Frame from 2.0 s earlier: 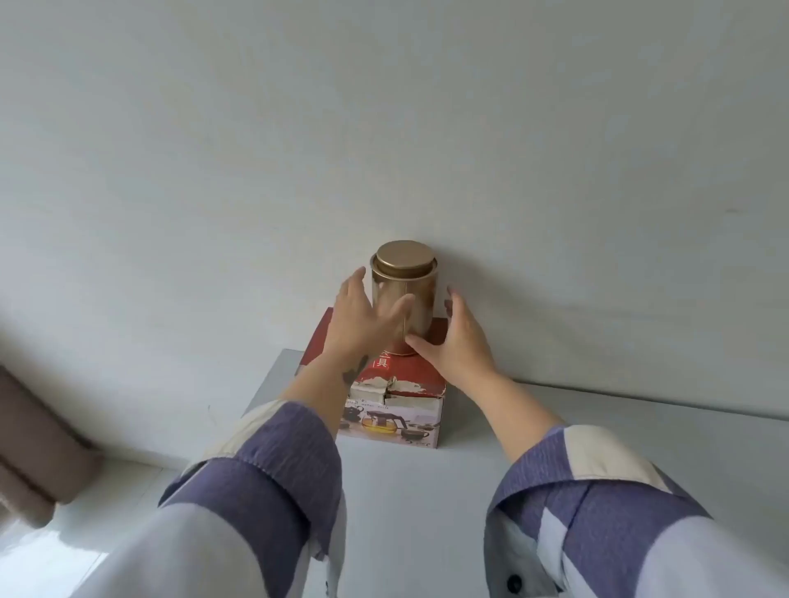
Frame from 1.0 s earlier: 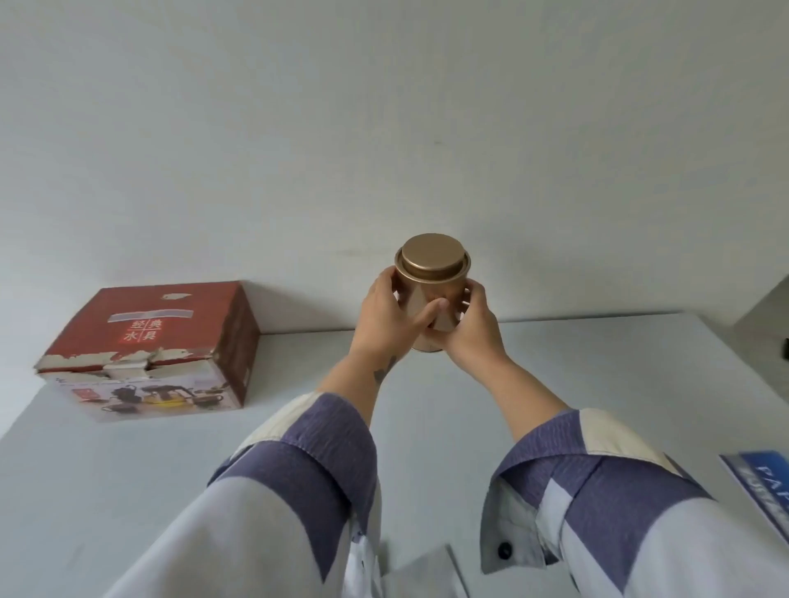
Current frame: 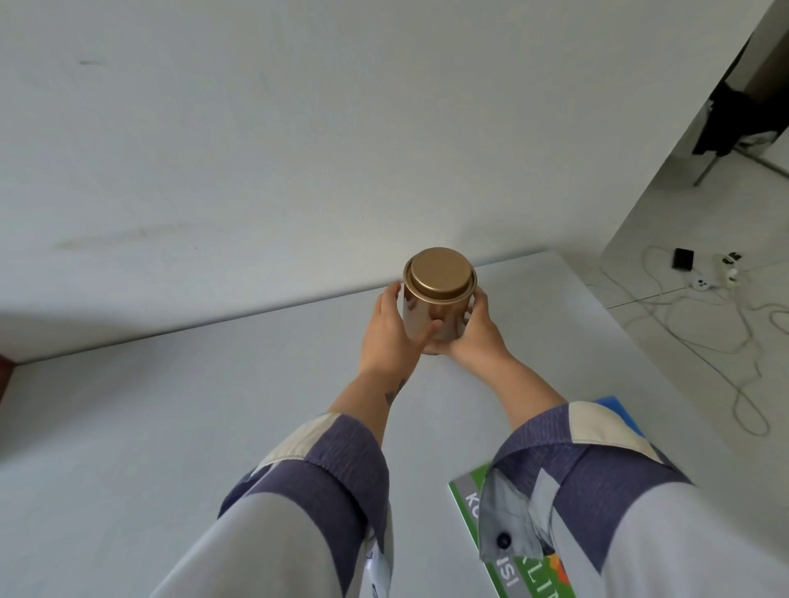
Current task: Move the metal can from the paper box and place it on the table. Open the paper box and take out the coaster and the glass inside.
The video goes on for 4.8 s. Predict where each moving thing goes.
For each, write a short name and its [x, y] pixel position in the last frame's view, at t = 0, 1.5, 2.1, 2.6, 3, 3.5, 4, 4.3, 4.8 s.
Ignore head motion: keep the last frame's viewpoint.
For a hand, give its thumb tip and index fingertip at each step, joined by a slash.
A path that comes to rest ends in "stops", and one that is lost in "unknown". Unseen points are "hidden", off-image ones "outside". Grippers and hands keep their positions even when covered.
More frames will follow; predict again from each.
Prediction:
gold metal can: [438, 300] [384, 329] stops
red printed cardboard box: [5, 374] [5, 374] outside outside outside outside outside outside outside
left hand: [440, 322]/[399, 281] outside outside outside outside outside outside outside outside
right hand: [421, 343]/[465, 286] outside outside outside outside outside outside outside outside

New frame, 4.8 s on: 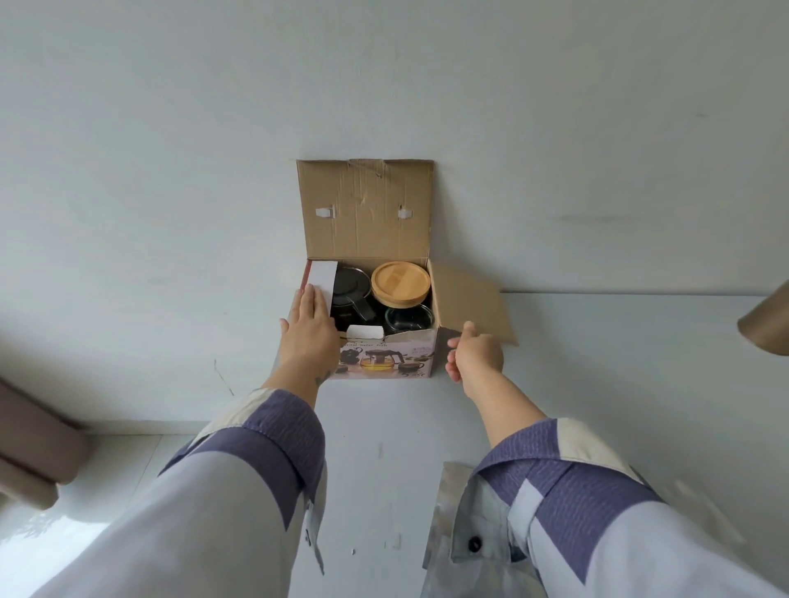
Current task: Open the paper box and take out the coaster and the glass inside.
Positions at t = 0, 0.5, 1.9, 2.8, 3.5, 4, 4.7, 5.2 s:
round bamboo coaster: [401, 282] [401, 282] [392, 279] [595, 311] stops
left hand: [326, 320]/[312, 285] [311, 300]/[311, 280] [372, 319]/[294, 291] [569, 386]/[528, 339] [566, 389]/[528, 340] [422, 299]/[432, 290] [303, 330]/[288, 297] [306, 330]/[291, 298]
right hand: [473, 323]/[450, 345] [434, 310]/[436, 295] [375, 299]/[397, 271] [579, 325]/[599, 304] [577, 334]/[603, 291] [470, 305]/[461, 291] [335, 332]/[323, 330] [333, 330]/[315, 332]

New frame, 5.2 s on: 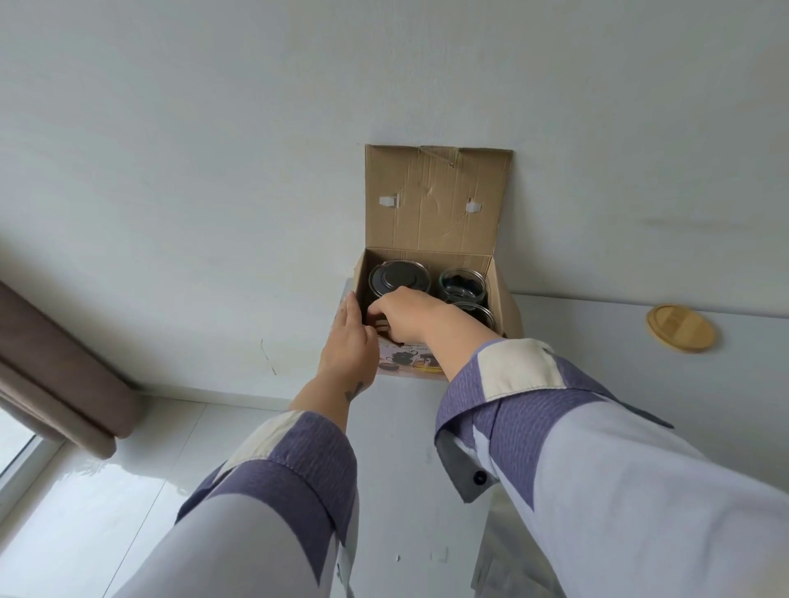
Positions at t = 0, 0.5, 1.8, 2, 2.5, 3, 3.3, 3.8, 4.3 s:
round bamboo coaster: [381, 324] [381, 327] [577, 319] [572, 316] [567, 316] [576, 310] stops
glass cup with black handle: [475, 317] [475, 317] [475, 317] [475, 317] [475, 317] [475, 317] [475, 317] [458, 318] [461, 311]
left hand: [363, 324]/[349, 289] [365, 322]/[351, 289] [494, 310]/[498, 264] [495, 307]/[500, 262] [495, 307]/[500, 262] [503, 307]/[496, 267] [453, 290]/[433, 259] [421, 319]/[382, 281] [422, 320]/[384, 281]
right hand: [390, 326]/[370, 327] [388, 326]/[374, 330] [602, 340]/[595, 323] [590, 357]/[581, 336] [575, 342]/[566, 332] [570, 318]/[559, 311] [499, 290]/[498, 280] [447, 330]/[481, 311] [446, 335]/[478, 293]

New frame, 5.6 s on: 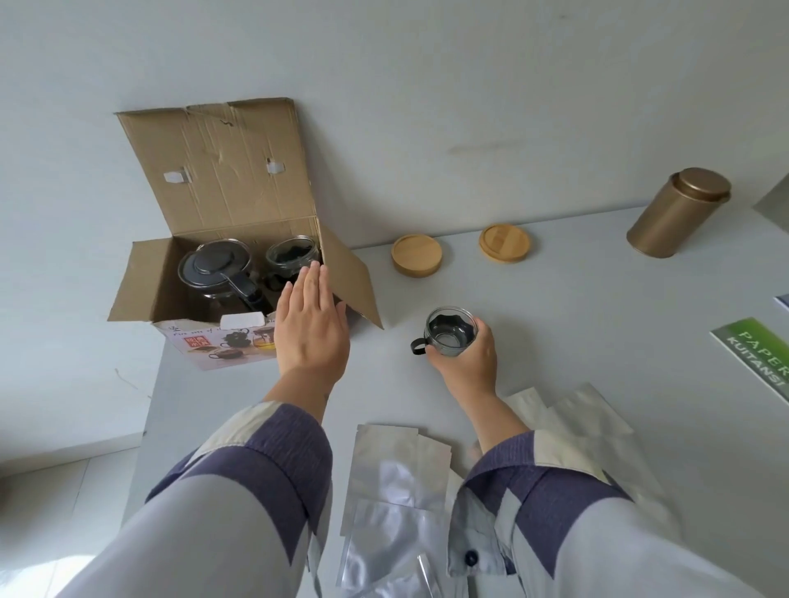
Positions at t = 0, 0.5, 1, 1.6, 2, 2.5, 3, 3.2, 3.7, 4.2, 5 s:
glass cup with black handle: hidden hidden hidden hidden [295, 286] [381, 254] [469, 359] [466, 376] [455, 384] stops
left hand: [336, 300]/[317, 264] [326, 299]/[309, 267] [245, 327]/[250, 325] [253, 340]/[249, 328] [246, 323]/[248, 315] [323, 315]/[311, 270] [343, 329]/[318, 279] [336, 327]/[317, 279] [333, 329]/[318, 278] [273, 282]/[247, 245] [241, 277]/[211, 248]
right hand: [426, 347]/[470, 319] [396, 309]/[441, 257] [289, 286]/[292, 283] [291, 296]/[300, 286] [255, 302]/[299, 259] [350, 267]/[389, 235] [449, 380]/[487, 346] [447, 397]/[484, 362] [443, 381]/[502, 341] [345, 275]/[355, 235] [279, 276]/[306, 232]

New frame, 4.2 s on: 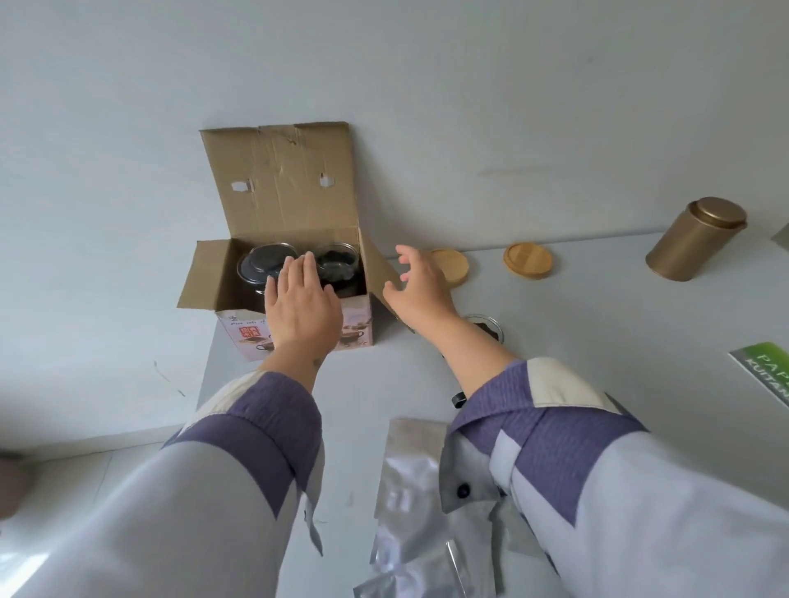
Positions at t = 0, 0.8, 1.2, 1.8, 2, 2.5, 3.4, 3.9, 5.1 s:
glass cup with black handle: [337, 261] [332, 261] [349, 226] [515, 280] [545, 303] [552, 314] stops
glass cup with black handle: hidden hidden [341, 278] [341, 278] [341, 278] [341, 278] [341, 278] [327, 278] [342, 236]
left hand: [324, 282]/[302, 248] [293, 277]/[268, 251] [295, 278]/[269, 252] [422, 314]/[417, 274] [426, 358]/[415, 325] [433, 366]/[415, 336] [360, 306]/[366, 291] [271, 289]/[230, 267] [271, 290]/[233, 267]
right hand: [388, 279]/[398, 244] [323, 280]/[348, 241] [330, 246]/[364, 210] [494, 293]/[530, 269] [526, 314]/[558, 292] [532, 328]/[563, 303] [426, 286]/[423, 246] [331, 288]/[333, 255] [330, 265]/[342, 204]

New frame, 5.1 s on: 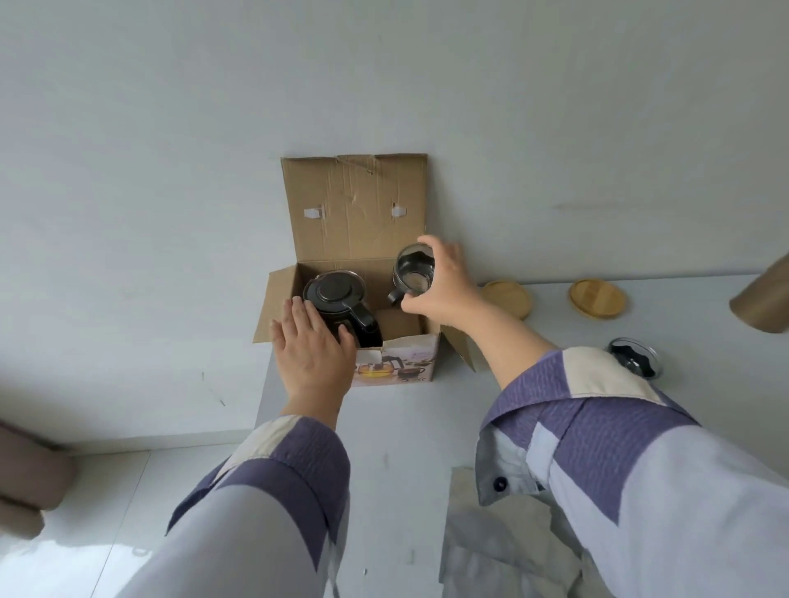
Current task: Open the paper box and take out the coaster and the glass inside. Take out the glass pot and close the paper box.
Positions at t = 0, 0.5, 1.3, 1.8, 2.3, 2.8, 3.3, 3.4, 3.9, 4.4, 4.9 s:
glass cup with black handle: [415, 271] [594, 330] [660, 421] stops
glass teapot with black lid: [337, 301] [337, 301] [337, 301] [337, 301] [337, 301] [336, 306] [337, 287] [346, 268] [465, 244] [474, 313] [475, 325]
left hand: [339, 322]/[302, 295] [477, 398]/[474, 346] [505, 457]/[473, 405] [506, 456]/[472, 405] [358, 337]/[360, 313] [291, 334]/[289, 317] [286, 347]/[282, 329] [288, 349]/[282, 330] [284, 365]/[271, 342] [267, 365]/[255, 342] [267, 361]/[255, 341]
right hand: [401, 300]/[417, 237] [567, 347]/[615, 309] [634, 436]/[667, 407] [650, 416]/[680, 372] [436, 325]/[418, 302] [349, 325]/[367, 334] [357, 289]/[371, 299] [367, 270]/[381, 281] [478, 257]/[493, 274] [483, 324]/[500, 330] [482, 335]/[496, 343]

